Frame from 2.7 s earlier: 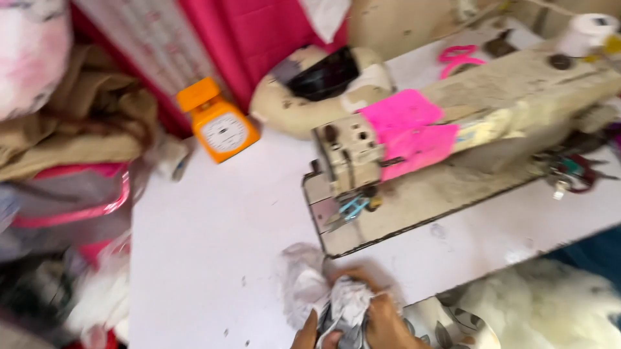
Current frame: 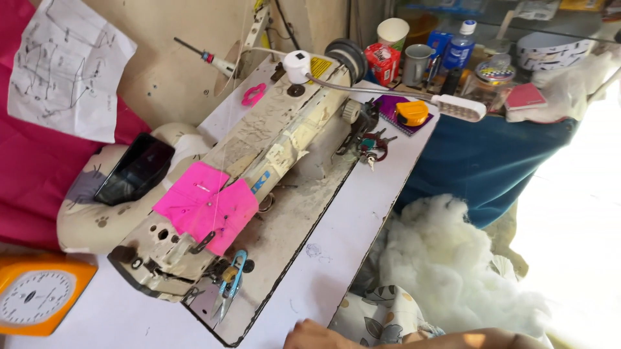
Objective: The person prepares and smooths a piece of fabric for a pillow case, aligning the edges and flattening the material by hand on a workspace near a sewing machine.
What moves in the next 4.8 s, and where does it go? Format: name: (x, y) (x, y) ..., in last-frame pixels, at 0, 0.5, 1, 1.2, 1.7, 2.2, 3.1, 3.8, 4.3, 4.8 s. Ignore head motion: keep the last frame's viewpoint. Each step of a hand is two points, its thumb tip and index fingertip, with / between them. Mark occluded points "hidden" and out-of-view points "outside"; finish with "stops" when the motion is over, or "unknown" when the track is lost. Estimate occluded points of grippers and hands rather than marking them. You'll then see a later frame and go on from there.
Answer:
feather-print neck pillow cover: hidden (332, 295) (272, 331) outside outside outside outside outside outside outside

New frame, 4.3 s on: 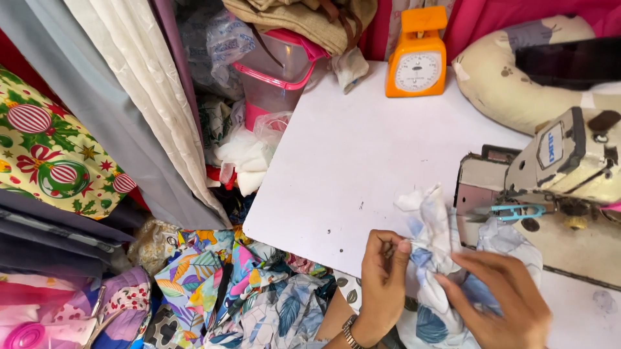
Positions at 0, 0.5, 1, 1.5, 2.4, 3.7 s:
feather-print neck pillow cover: (456, 271) (455, 283) (436, 264) (438, 264) (450, 277) (404, 263)
left hand: (403, 242)/(403, 245) (423, 281)/(423, 268) (411, 251)/(402, 246) (359, 229)/(358, 217) (397, 252)/(391, 257) (337, 236)/(373, 212)
right hand: (445, 272)/(455, 257) (459, 269)/(449, 259) (429, 275)/(443, 253) (436, 264)/(439, 259) (460, 266)/(442, 252) (406, 259)/(414, 244)

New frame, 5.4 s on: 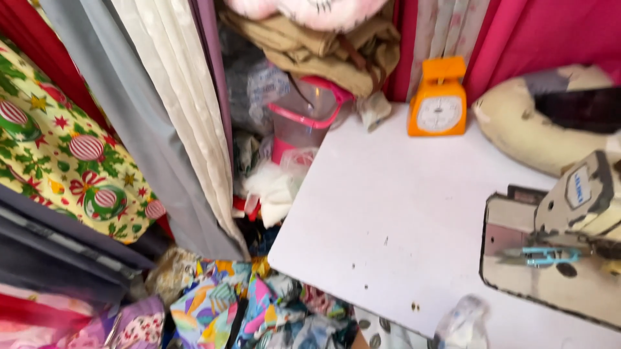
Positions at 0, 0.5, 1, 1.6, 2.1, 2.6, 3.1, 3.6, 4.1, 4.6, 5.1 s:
feather-print neck pillow cover: (464, 328) (432, 154) (397, 206) (403, 210) (396, 205) (400, 221) (399, 239) (391, 232) (436, 244) (489, 289) (416, 250)
left hand: (435, 318)/(432, 289) (408, 168)/(406, 168) (416, 285)/(398, 284) (429, 289)/(431, 270) (393, 252)/(422, 251) (442, 290)/(451, 262) (423, 287)/(430, 280) (397, 274)/(415, 242) (354, 253)/(415, 260) (420, 312)/(397, 248) (359, 272)/(348, 260)
right hand: (469, 325)/(486, 313) (497, 214)/(504, 194) (441, 280)/(447, 276) (502, 243)/(469, 243) (519, 264)/(514, 269) (492, 258)/(487, 266) (484, 251)/(479, 262) (443, 287)/(440, 265) (527, 255)/(529, 245) (566, 264)/(546, 242) (432, 272)/(423, 262)

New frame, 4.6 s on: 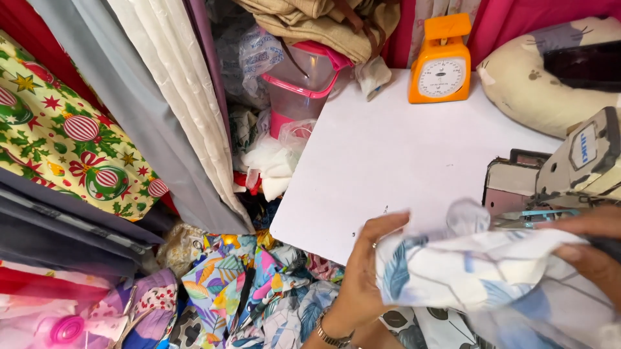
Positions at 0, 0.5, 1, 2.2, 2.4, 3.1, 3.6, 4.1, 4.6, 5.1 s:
feather-print neck pillow cover: (485, 271) (414, 235) (459, 224) (476, 246) (465, 255) (473, 256) (454, 247) (452, 248) (454, 253) (453, 255)
left hand: (416, 295)/(395, 233) (357, 258)/(347, 246) (365, 252)/(353, 243) (406, 222)/(395, 217) (410, 218)/(400, 215) (411, 216)/(407, 215) (367, 232)/(369, 250) (357, 226)/(368, 246) (360, 231)/(361, 253) (349, 242)/(357, 261)
right hand: (563, 246)/(544, 225) (430, 256)/(421, 247) (478, 263)/(498, 252) (427, 290)/(420, 274) (430, 319)/(421, 275) (426, 304)/(429, 269) (401, 288)/(426, 278) (396, 289)/(387, 263) (406, 289)/(392, 266) (417, 295)/(414, 292)

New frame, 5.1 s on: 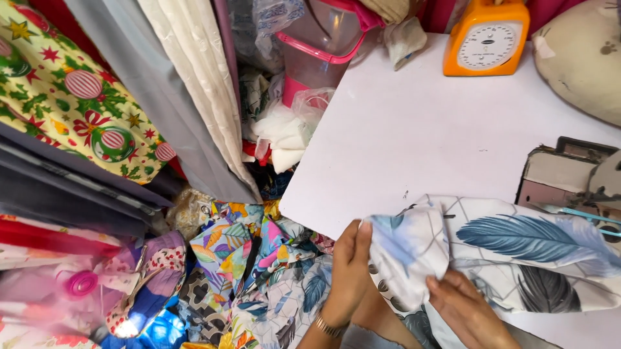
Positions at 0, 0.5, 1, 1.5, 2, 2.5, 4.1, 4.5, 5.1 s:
feather-print neck pillow cover: (480, 247) (462, 247) (437, 195) (432, 96) (430, 175) (433, 181) (436, 185) (471, 287) (454, 231)
left hand: (367, 225)/(373, 246) (390, 292)/(378, 274) (353, 257)/(334, 234) (334, 142)/(331, 129) (357, 213)/(364, 205) (371, 211)/(374, 214) (363, 212)/(358, 217) (356, 271)/(364, 247) (390, 222)/(384, 192)
right hand: (433, 283)/(430, 279) (483, 243)/(476, 222) (453, 163)/(466, 152) (482, 36)/(474, 34) (477, 219)/(461, 205) (409, 231)/(409, 223) (432, 265)/(441, 213) unknown

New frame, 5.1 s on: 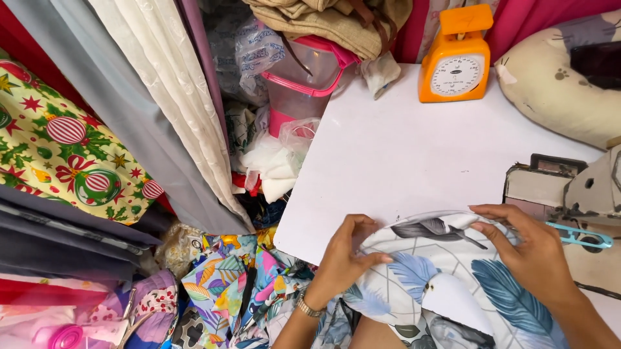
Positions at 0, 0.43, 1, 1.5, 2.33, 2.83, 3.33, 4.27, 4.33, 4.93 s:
feather-print neck pillow cover: (451, 257) (461, 267) (438, 268) (442, 272) (432, 259) (434, 253) (422, 260) (434, 241) (440, 238) (460, 162)
left hand: (389, 253)/(380, 222) (437, 237)/(435, 232) (412, 224)/(408, 226) (421, 241)/(421, 236) (422, 231)/(420, 225) (407, 204)/(411, 198) (404, 213)/(388, 204) (426, 209)/(424, 200) (425, 201)/(425, 191) (378, 169)/(376, 169)
right hand: (476, 229)/(474, 211) (457, 241)/(461, 209) (441, 254)/(440, 250) (436, 257)/(439, 250) (454, 240)/(458, 216) unknown

